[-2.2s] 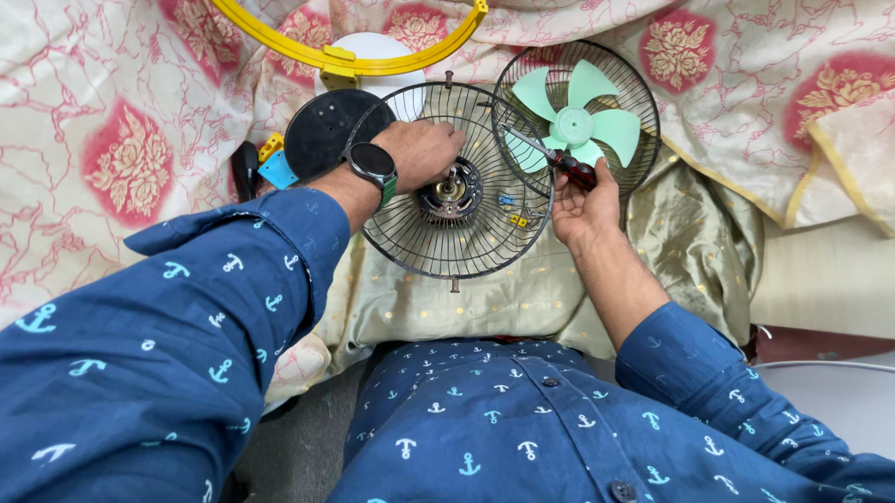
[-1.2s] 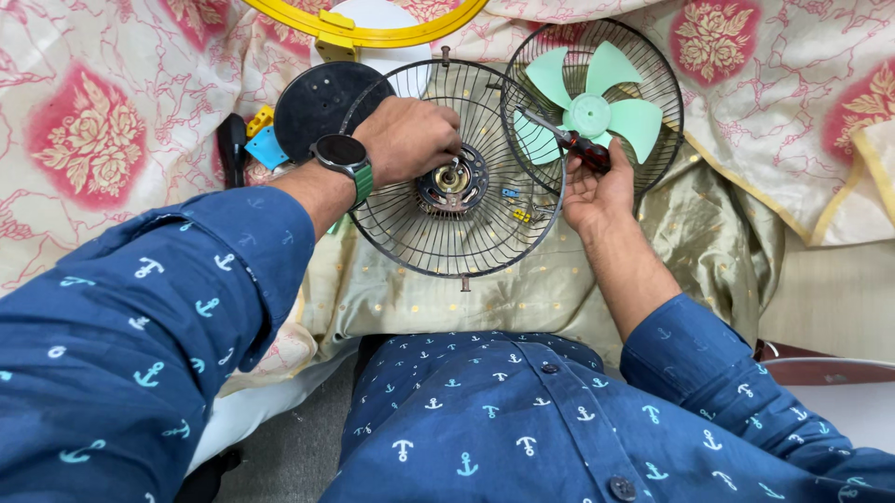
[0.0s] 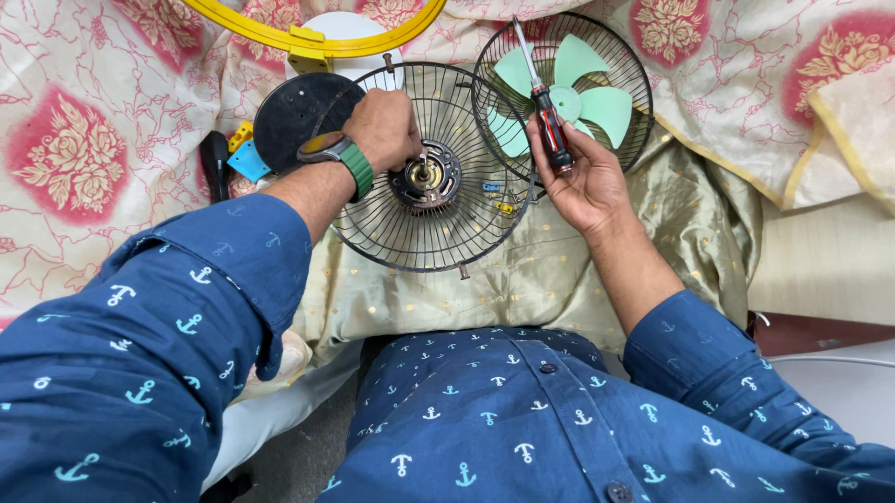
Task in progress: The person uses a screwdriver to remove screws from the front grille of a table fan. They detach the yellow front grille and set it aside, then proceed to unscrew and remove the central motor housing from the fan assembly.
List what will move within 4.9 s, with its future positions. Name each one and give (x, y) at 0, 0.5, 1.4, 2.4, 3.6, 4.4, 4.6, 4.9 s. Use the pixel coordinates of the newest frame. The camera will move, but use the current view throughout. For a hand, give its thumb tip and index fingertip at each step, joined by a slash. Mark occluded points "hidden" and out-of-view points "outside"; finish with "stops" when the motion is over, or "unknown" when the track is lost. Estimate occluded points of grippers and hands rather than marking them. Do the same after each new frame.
red and black handled screwdriver: (543, 103) (574, 135) (544, 141) (571, 132) (667, 176) (692, 148) (647, 109) (520, 143)
black wire fan grille: (428, 168) (428, 168) (425, 170) (444, 161) (579, 108) (569, 101) stops
left hand: (415, 150)/(409, 142) (421, 152)/(408, 144) (416, 158)/(403, 140) (410, 80)/(406, 114) (495, 221)/(493, 233) (425, 211)/(396, 204) (454, 214)/(387, 150) (444, 207)/(401, 150)
right hand: (569, 126)/(550, 118) (543, 136)/(548, 133) (515, 159)/(512, 146) (538, 154)/(528, 142) (635, 162)/(640, 159) (659, 141)/(674, 140) (612, 110)/(612, 109) (490, 149)/(489, 153)

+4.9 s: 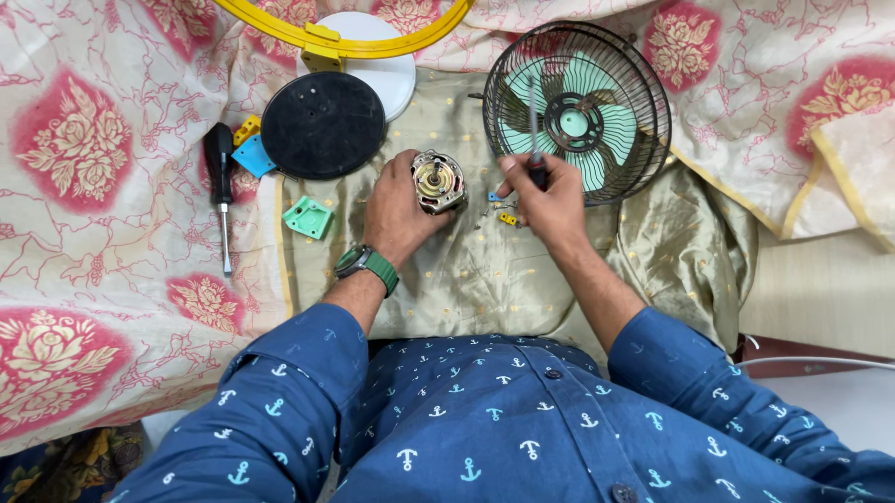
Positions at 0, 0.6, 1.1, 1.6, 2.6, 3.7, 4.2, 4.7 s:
red and black handled screwdriver: (536, 156) (487, 173) (488, 183) (497, 182) (509, 195) (483, 212) (483, 225) (478, 232)
metal fan motor: (438, 182) (399, 179) (439, 176) (440, 204) (434, 176) (429, 156) stops
left hand: (452, 213)/(414, 152) (432, 192)/(388, 174) (456, 205)/(406, 152) (451, 196)/(441, 174) (448, 165)/(418, 152) (441, 189)/(429, 124) (432, 192)/(440, 137) (430, 191)/(439, 140)
right hand: (505, 160)/(503, 164) (454, 178)/(454, 185) (443, 192)/(463, 183) (458, 217)/(464, 178) (504, 176)/(488, 177) (480, 214)/(475, 202) (490, 213)/(466, 216) (486, 225)/(462, 225)

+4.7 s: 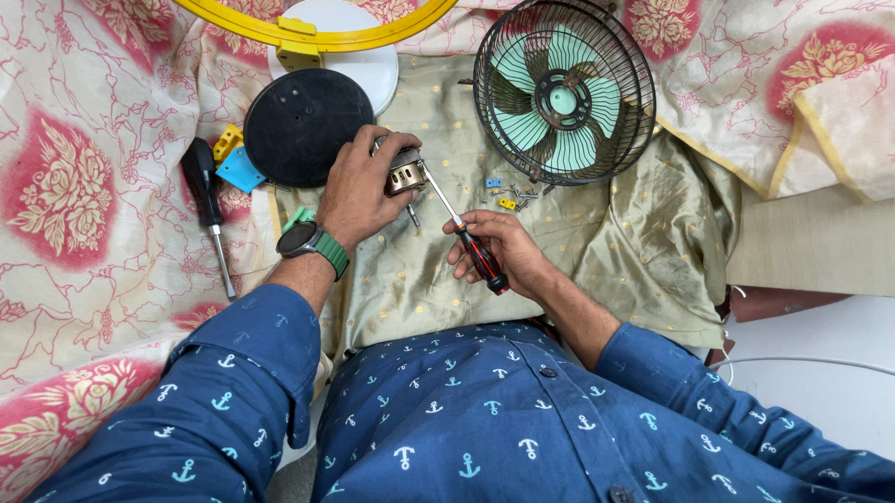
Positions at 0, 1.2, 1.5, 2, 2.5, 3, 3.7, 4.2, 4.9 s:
red and black handled screwdriver: (466, 235) (463, 232) (464, 231) (462, 233) (467, 231) (465, 232) (458, 230) (447, 241) (448, 245)
left hand: (412, 198)/(415, 145) (413, 198)/(412, 143) (413, 199)/(412, 144) (419, 193)/(414, 149) (421, 193)/(413, 151) (420, 194)/(410, 153) (405, 207)/(356, 150) (372, 193)/(353, 161) (378, 165)/(378, 176)
right hand: (473, 227)/(449, 228) (466, 226)/(446, 225) (461, 228)/(446, 222) (473, 225)/(453, 246) (474, 230)/(459, 243) (466, 233)/(459, 243) (467, 232)/(452, 243) (453, 243)/(442, 257) (453, 248)/(443, 259)

